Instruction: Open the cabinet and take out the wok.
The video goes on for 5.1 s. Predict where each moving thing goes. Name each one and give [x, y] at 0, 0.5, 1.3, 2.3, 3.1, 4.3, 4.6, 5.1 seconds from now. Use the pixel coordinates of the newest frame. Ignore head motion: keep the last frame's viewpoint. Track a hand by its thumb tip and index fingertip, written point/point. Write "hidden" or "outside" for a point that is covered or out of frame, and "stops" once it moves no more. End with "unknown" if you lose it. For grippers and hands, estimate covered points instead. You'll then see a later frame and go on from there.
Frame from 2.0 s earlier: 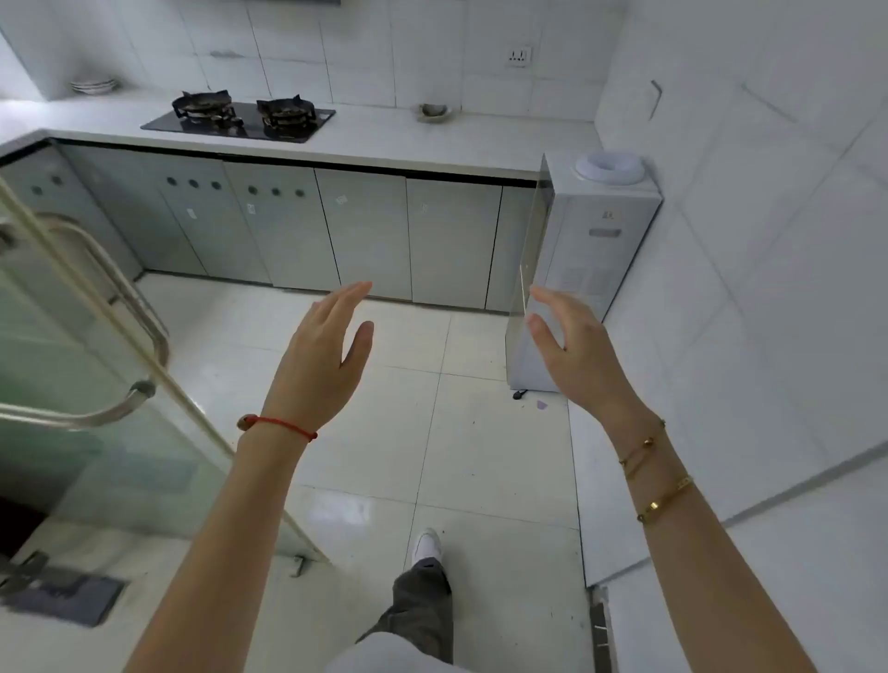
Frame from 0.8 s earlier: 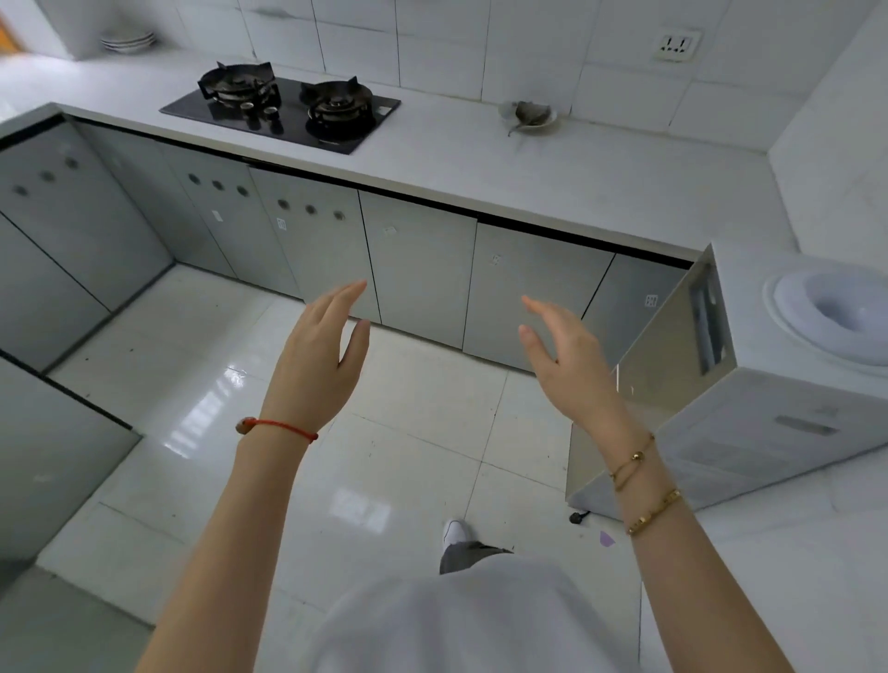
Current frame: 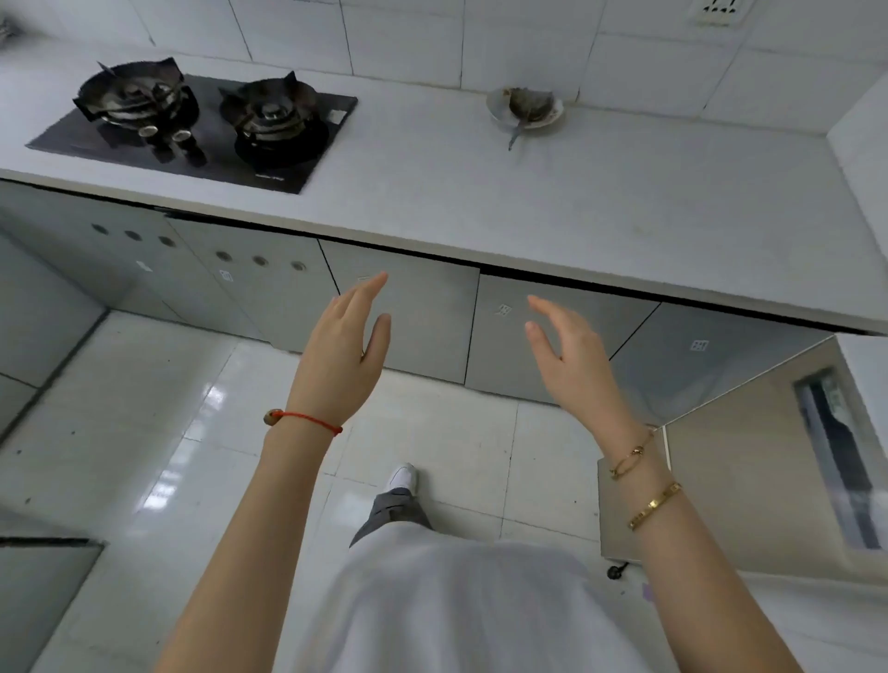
grey cabinet door with black trim: [534, 343] [534, 343] [534, 343] [534, 343] [547, 358] [595, 426] [618, 419] [639, 421]
left hand: [384, 315]/[382, 275] [381, 222]/[393, 194] [428, 272]/[435, 256] [474, 304]/[476, 287] [486, 352]/[481, 346] [580, 474]/[588, 458] [614, 489]/[630, 472] [631, 502]/[655, 488]
right hand: [531, 323]/[531, 299] [478, 251]/[486, 240] [504, 278]/[494, 276] [504, 273]/[495, 277] [503, 318]/[501, 330] [615, 435]/[616, 445] [650, 457]/[661, 452] [688, 476]/[706, 466]

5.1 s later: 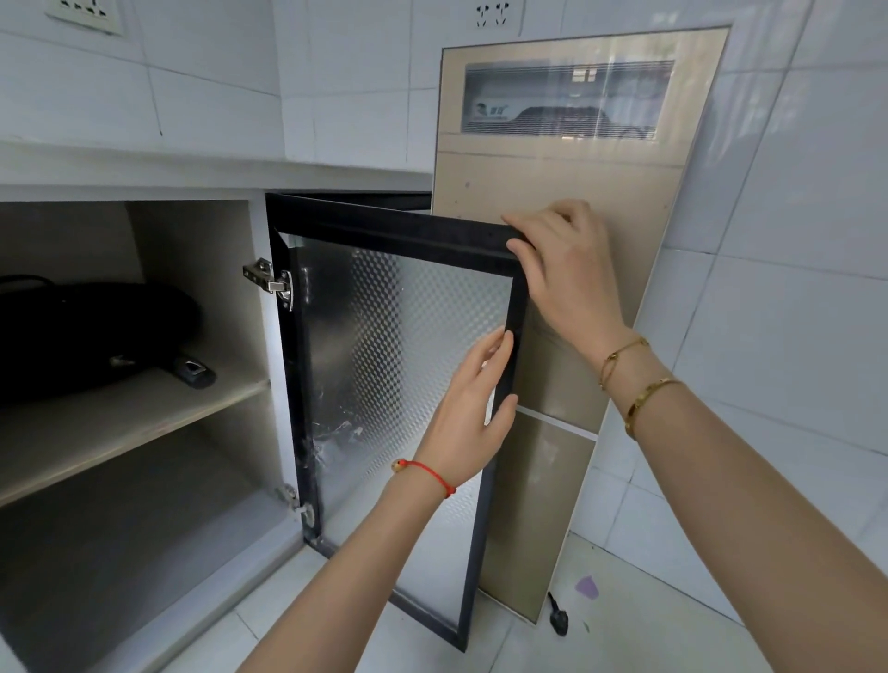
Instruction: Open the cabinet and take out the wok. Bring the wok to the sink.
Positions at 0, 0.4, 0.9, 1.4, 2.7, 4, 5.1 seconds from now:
black wok: [76, 337] [76, 337] [76, 337] [76, 337] [71, 325] [110, 316] outside
left hand: [514, 390]/[509, 332] [422, 401]/[424, 350] [186, 440]/[179, 393] [117, 385]/[103, 353] [139, 366]/[158, 361] [199, 410]/[220, 396] unknown
right hand: [520, 236]/[515, 216] [405, 289]/[399, 255] [236, 366]/[237, 353] [185, 326]/[193, 327] [137, 388]/[141, 397] [171, 429]/[183, 438] unknown

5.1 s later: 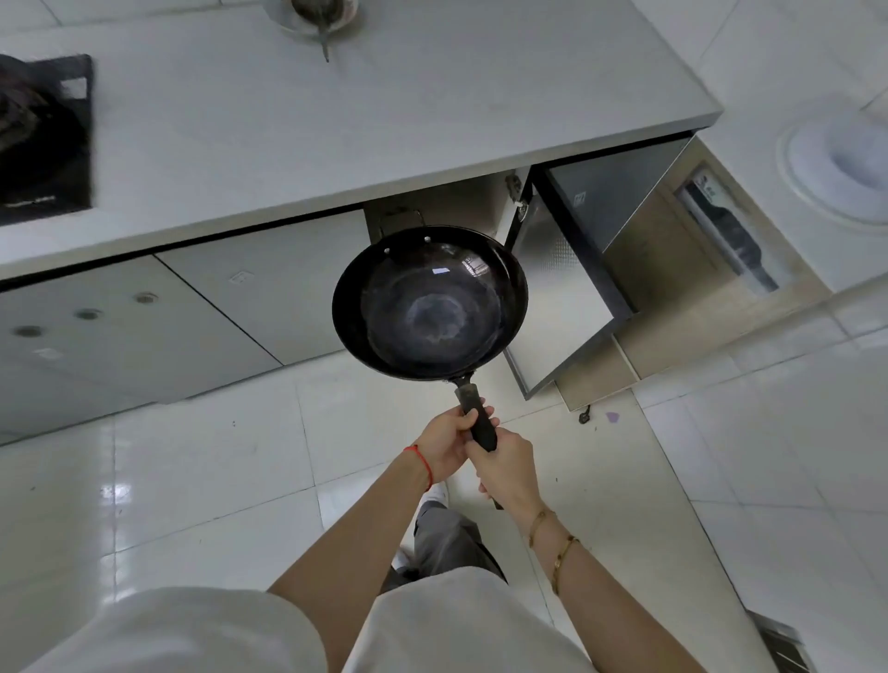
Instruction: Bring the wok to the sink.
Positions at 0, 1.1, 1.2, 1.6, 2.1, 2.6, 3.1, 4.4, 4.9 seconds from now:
black wok: [430, 304] outside outside outside outside outside outside outside outside
left hand: [479, 415]/[489, 405] [213, 451]/[224, 428] [168, 459]/[180, 435] outside outside outside outside outside outside
right hand: [466, 435]/[472, 450] [218, 489]/[247, 501] [178, 495]/[206, 507] outside/[9, 546] outside outside outside outside outside

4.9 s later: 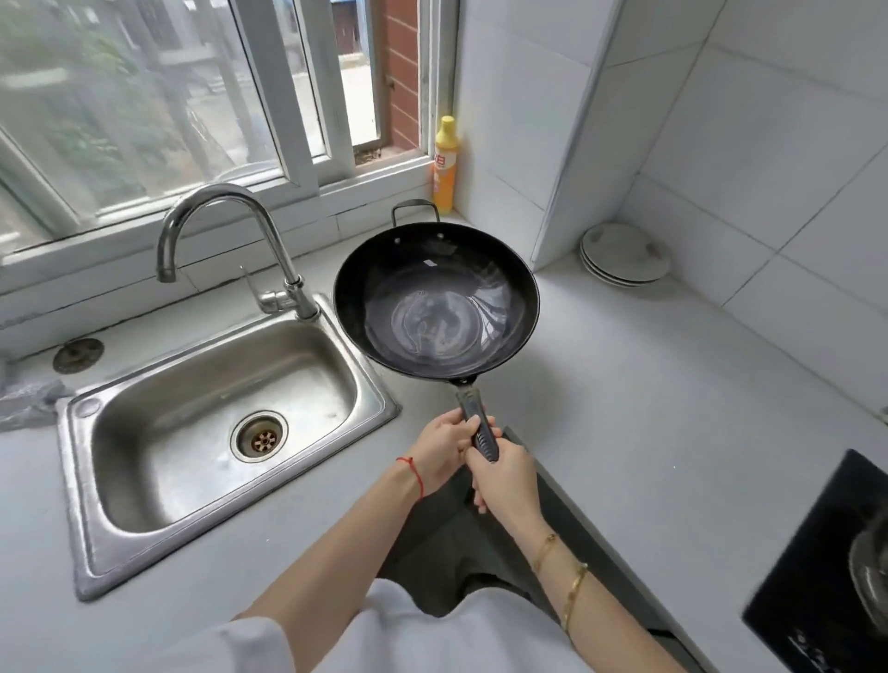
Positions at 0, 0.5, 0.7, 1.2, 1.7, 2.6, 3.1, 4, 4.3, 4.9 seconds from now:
black wok: [436, 301] [458, 279] [455, 279] [450, 284] stops
left hand: [480, 422]/[489, 414] [515, 375]/[522, 368] [513, 374]/[518, 366] [511, 376]/[512, 368] [512, 382]/[514, 378] [483, 409]/[474, 402] [477, 429]/[470, 419] [511, 373]/[503, 377] [517, 380]/[519, 379] [512, 381]/[516, 371]
right hand: [466, 443]/[467, 457] [508, 389]/[510, 402] [509, 386]/[514, 401] [506, 391]/[511, 403] [505, 396]/[510, 409] [547, 394]/[549, 392] [561, 409]/[562, 407] [514, 385]/[528, 391] [507, 391]/[512, 402] [502, 391]/[504, 407]

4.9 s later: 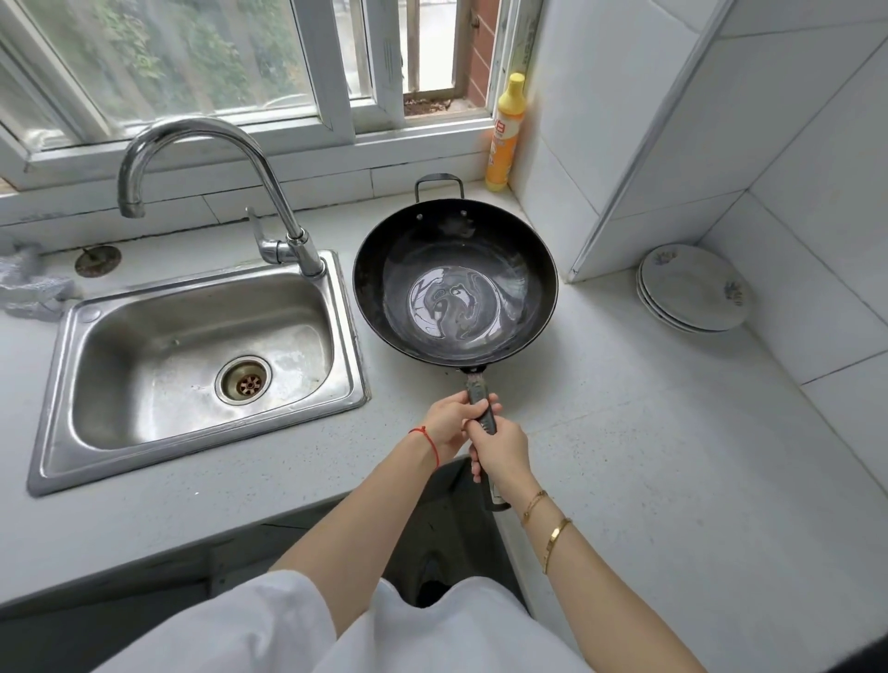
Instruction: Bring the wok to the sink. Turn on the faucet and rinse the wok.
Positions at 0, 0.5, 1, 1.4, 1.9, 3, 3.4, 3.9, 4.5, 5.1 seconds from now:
black wok: [455, 283] [424, 296] [356, 346] [263, 373] [166, 365] [155, 348] [162, 347] [158, 345] [162, 338] [163, 337]
left hand: [486, 410]/[495, 400] [471, 436]/[476, 422] [418, 493]/[422, 470] [343, 521]/[351, 503] [225, 504]/[240, 492] [196, 483]/[212, 462] [200, 475]/[218, 462] [215, 474]/[217, 489] stops
right hand: [470, 418]/[468, 435] [455, 449]/[452, 467] [405, 512]/[402, 530] [324, 546]/[322, 566] [200, 531]/[202, 547] [177, 499]/[171, 519] [199, 470]/[223, 487] [245, 280]/[250, 271] [230, 237]/[252, 220] [234, 238]/[254, 223]

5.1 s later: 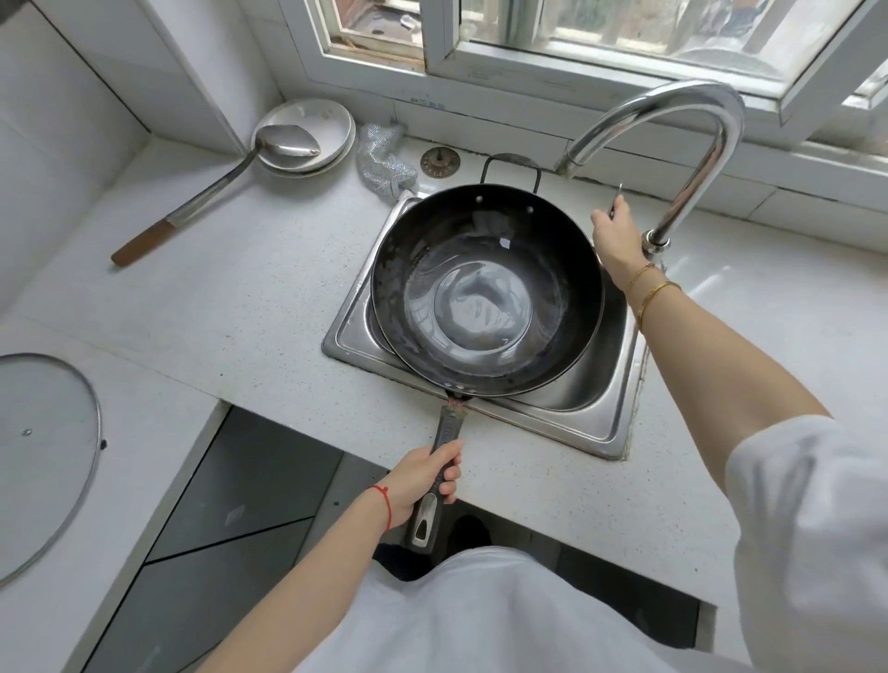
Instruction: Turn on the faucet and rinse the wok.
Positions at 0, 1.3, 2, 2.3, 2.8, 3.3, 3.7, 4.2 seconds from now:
black wok: [487, 290] [471, 298] [471, 298] [467, 300] [459, 282] [451, 293] [478, 288] [445, 272]
chrome faucet lever: [616, 205] [582, 231] stops
left hand: [465, 444]/[458, 462] [461, 441]/[439, 479] [453, 436]/[468, 446] [455, 436]/[471, 451] [459, 435]/[468, 450] [459, 427]/[465, 447] [473, 431]/[483, 449] [463, 427]/[466, 440]
right hand: [597, 216]/[619, 202] [464, 413]/[465, 431] [422, 465]/[418, 475] [430, 464]/[423, 477] [428, 463]/[428, 472] [427, 460]/[417, 477] [441, 461]/[434, 476] [430, 462]/[422, 475]

